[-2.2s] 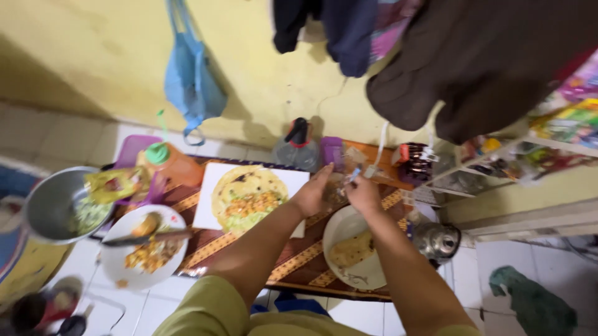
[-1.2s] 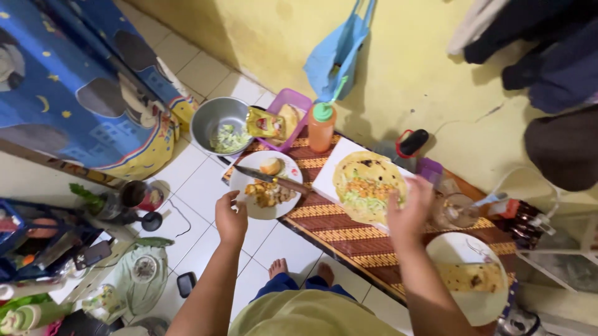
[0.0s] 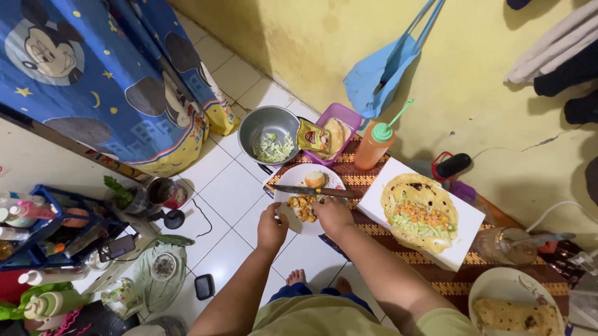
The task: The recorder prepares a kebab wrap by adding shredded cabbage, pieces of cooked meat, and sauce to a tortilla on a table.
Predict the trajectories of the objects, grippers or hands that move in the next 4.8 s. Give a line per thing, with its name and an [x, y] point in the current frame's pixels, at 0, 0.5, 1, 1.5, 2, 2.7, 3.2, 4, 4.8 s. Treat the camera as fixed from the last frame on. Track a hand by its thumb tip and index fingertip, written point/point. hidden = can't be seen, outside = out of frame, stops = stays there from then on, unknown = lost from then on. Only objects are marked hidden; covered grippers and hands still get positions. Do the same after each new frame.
handful of brown meat slices: [317, 205] [320, 206] [320, 201] [337, 193] [411, 201] [402, 213] [391, 205] [400, 202] [403, 212]
left hand: [286, 221]/[279, 203] [287, 219]/[276, 201] [314, 207]/[313, 188] [340, 192]/[339, 189] [417, 206]/[417, 198] [407, 223]/[402, 218] [399, 204]/[396, 202] [407, 202]/[403, 198] [401, 213]/[398, 212]
right hand: [322, 213]/[319, 210] [325, 207]/[322, 203] [325, 204]/[324, 196] [341, 199]/[338, 191] [423, 204]/[418, 202] [413, 214]/[415, 211] [437, 202]/[428, 200] [436, 211]/[433, 206] [426, 217]/[427, 213]

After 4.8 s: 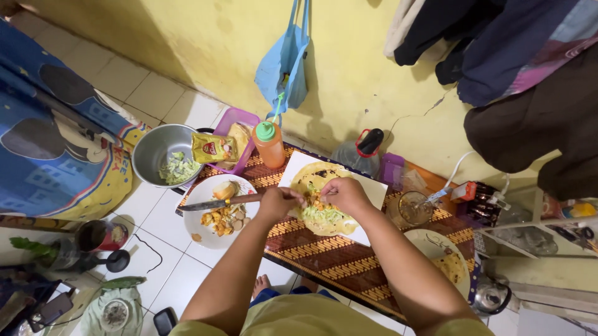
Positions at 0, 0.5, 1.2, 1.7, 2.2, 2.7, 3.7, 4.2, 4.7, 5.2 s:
handful of brown meat slices: [311, 198] [306, 202] [302, 198] [325, 187] [336, 190] [329, 191] [321, 196] stops
a few brown meat slices: [238, 224] [238, 224] [238, 224] [238, 224] [238, 224] [238, 224] [238, 224] [238, 224] [233, 216] [226, 211]
left hand: [302, 200]/[301, 200] [306, 209]/[303, 205] [301, 203]/[298, 200] [320, 188]/[324, 182] [336, 194]/[335, 192] [326, 182]/[329, 178] [252, 184]/[250, 179] [195, 219]/[196, 211] [194, 235]/[193, 228] [196, 232]/[194, 225]
right hand: [321, 199]/[323, 195] [335, 190]/[337, 185] [333, 187]/[333, 184] [336, 189]/[332, 186] [341, 192]/[342, 185] [361, 183]/[356, 174] [324, 189]/[321, 183] [255, 202]/[252, 193] [235, 224]/[235, 218] [229, 218]/[232, 212]

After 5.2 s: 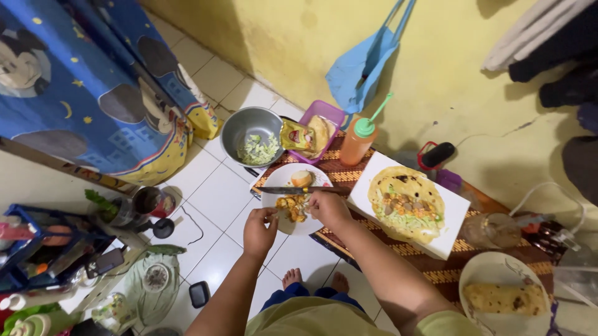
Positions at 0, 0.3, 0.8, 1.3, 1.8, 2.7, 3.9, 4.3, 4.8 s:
a few brown meat slices: [307, 203] [369, 192] [431, 218] [435, 216] [418, 213] [427, 215] stops
left hand: [277, 218]/[275, 212] [326, 209]/[326, 202] [401, 213]/[410, 200] [394, 212]/[401, 198] [373, 212]/[374, 196] [267, 216]/[265, 205] [301, 216]/[302, 210] [298, 212]/[298, 208] [315, 190]/[314, 188]
right hand: [309, 211]/[312, 206] [365, 194]/[370, 191] [427, 220]/[431, 216] [431, 212]/[432, 208] [411, 212]/[412, 208] [310, 213]/[309, 204] [401, 194]/[410, 191] [403, 206]/[410, 199] [400, 209]/[401, 206]

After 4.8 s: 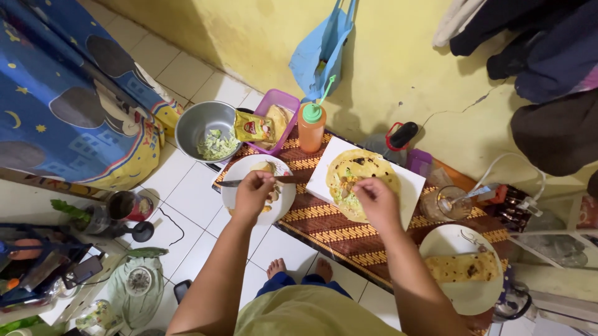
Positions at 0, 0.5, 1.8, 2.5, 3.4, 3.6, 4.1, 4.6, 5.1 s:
left hand: [272, 180]/[272, 178] [281, 205]/[282, 198] [323, 197]/[333, 186] [354, 195]/[363, 185] [235, 209]/[232, 199] [234, 209]/[231, 199] [233, 209]/[229, 199] [258, 174]/[249, 157] [326, 117]/[314, 92]
right hand: [356, 190]/[358, 187] [295, 208]/[294, 199] [380, 183]/[380, 177] [373, 187]/[370, 183] [262, 204]/[241, 199] [246, 205]/[236, 198] [251, 205]/[247, 202] [321, 146]/[323, 140] [373, 134]/[345, 143]

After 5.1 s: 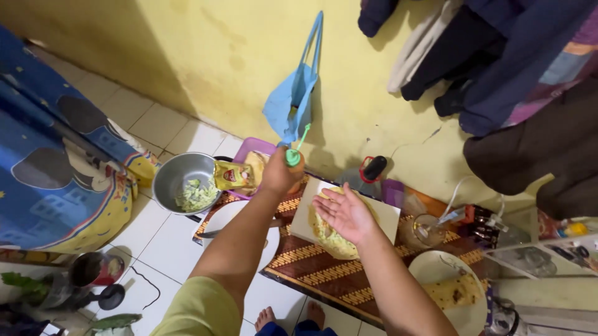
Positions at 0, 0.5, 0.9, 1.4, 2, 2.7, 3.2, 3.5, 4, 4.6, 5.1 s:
orange squeeze bottle with green cap: [293, 170] [364, 175] [391, 180] [392, 191] [409, 192] [397, 191] [369, 190] [369, 191] [406, 197] [397, 190] [377, 187]
left hand: [303, 169]/[289, 147] [357, 216]/[358, 169] [280, 238]/[263, 205] [273, 239]/[254, 210] [279, 234]/[259, 204] [274, 236]/[254, 207] [266, 238]/[242, 209] [265, 237]/[241, 211] [271, 234]/[248, 205] [268, 235]/[245, 205] [248, 242]/[220, 216]
right hand: [348, 183]/[323, 192] [386, 158]/[359, 162] [379, 189]/[399, 168] [378, 200]/[400, 175] [394, 198]/[423, 179] [384, 196]/[407, 176] [356, 195]/[378, 175] [356, 196]/[378, 175] [393, 200]/[414, 182] [383, 195]/[404, 176] [361, 193]/[384, 176]

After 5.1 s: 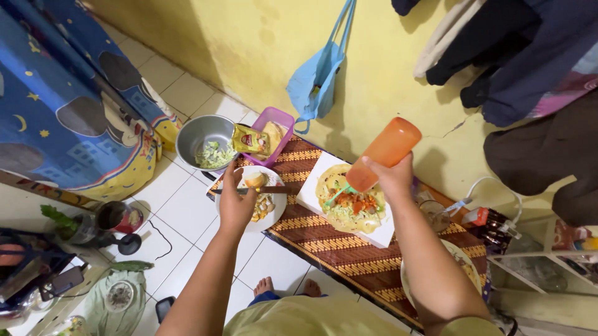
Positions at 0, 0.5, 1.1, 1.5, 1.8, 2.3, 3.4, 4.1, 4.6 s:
orange squeeze bottle with green cap: [382, 155] [357, 150] [300, 145] stops
handful of orange fried meat pieces: [262, 206] [262, 206] [262, 206] [262, 206] [260, 209] [254, 204] [357, 198] [361, 200] [368, 202]
left hand: [253, 189]/[231, 162] [235, 192]/[211, 167] [197, 212]/[182, 194] [228, 220]/[232, 207] [240, 213]/[245, 206] [246, 206]/[243, 198] [352, 195]/[358, 188] [356, 201]/[362, 188] [371, 204]/[378, 196]
right hand: [365, 159]/[390, 145] [366, 133]/[355, 139] [300, 140]/[287, 151] [311, 152]/[296, 154] [275, 190]/[277, 189] [246, 205]/[246, 193] [368, 200]/[369, 189] [382, 209]/[380, 192] [382, 206]/[382, 193]

